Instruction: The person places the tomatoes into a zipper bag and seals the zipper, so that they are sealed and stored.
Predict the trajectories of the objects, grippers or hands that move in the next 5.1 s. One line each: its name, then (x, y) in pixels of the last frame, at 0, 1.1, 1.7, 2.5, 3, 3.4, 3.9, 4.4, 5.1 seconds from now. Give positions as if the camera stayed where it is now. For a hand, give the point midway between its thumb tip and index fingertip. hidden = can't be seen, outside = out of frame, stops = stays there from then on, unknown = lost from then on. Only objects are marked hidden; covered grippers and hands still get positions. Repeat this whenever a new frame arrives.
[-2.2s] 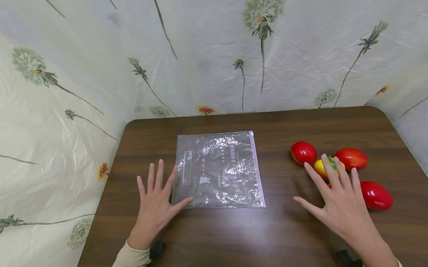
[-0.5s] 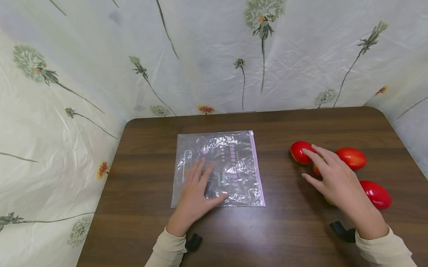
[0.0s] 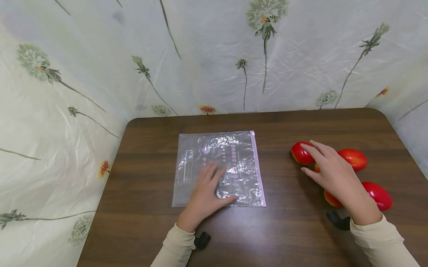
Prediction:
right hand: (308, 158) (305, 154) (305, 154) (304, 154) (300, 152) (289, 152) (274, 154) (268, 156) (265, 153)

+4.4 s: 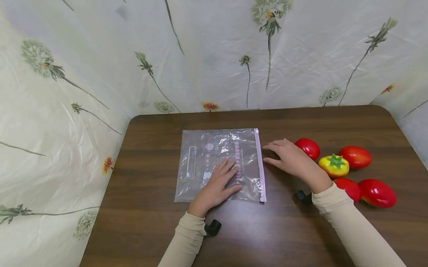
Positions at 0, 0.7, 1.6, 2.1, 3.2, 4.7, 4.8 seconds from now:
right hand: (271, 154) (268, 151) (265, 145) stops

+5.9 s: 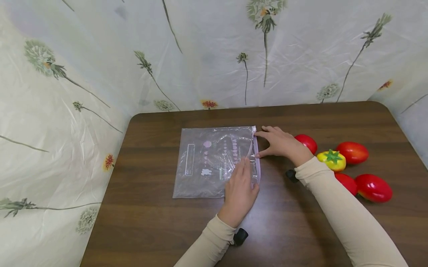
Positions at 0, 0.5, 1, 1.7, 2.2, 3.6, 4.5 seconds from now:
left hand: (259, 169) (255, 166) (252, 165) stops
right hand: (262, 144) (261, 145) (261, 146) (260, 145) (261, 146) (261, 146) (297, 136)

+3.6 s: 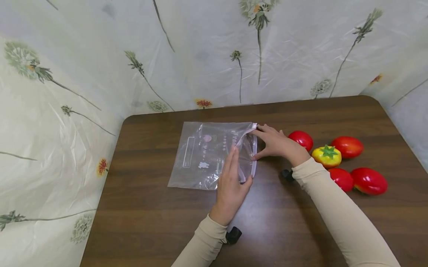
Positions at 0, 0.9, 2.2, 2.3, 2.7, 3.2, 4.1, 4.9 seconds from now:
small red tomato: (301, 141) (301, 141) (298, 141) (298, 141) (300, 139) (298, 135) (278, 135) (255, 139)
right hand: (257, 144) (292, 133) (305, 141) (304, 141) (308, 138) (307, 135) (287, 135) (265, 138)

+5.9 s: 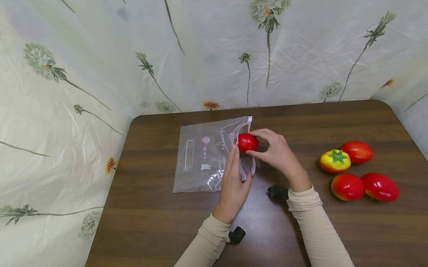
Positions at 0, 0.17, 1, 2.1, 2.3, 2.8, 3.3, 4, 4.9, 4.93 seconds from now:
small red tomato: (247, 143) (245, 143) (241, 145) (227, 147) (227, 147) (222, 140) stops
right hand: (255, 144) (254, 143) (251, 145) (246, 151) (246, 150) (244, 151) (242, 151) (245, 153) (257, 148) (258, 148)

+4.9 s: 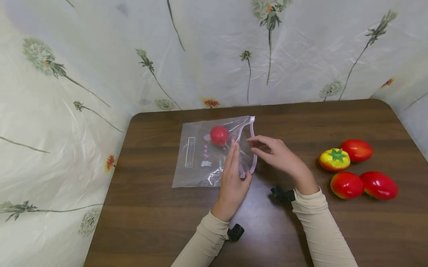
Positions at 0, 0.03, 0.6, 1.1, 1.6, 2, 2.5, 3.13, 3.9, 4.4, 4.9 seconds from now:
yellow tomato with green stem: (334, 159) (334, 159) (334, 159) (334, 159) (334, 159) (334, 159) (331, 159) (323, 154) (310, 148) (299, 147) (290, 148)
right hand: (257, 146) (258, 146) (281, 141) (302, 144) (326, 146) (340, 152) (335, 152) (324, 153) (318, 148) (310, 147) (301, 148)

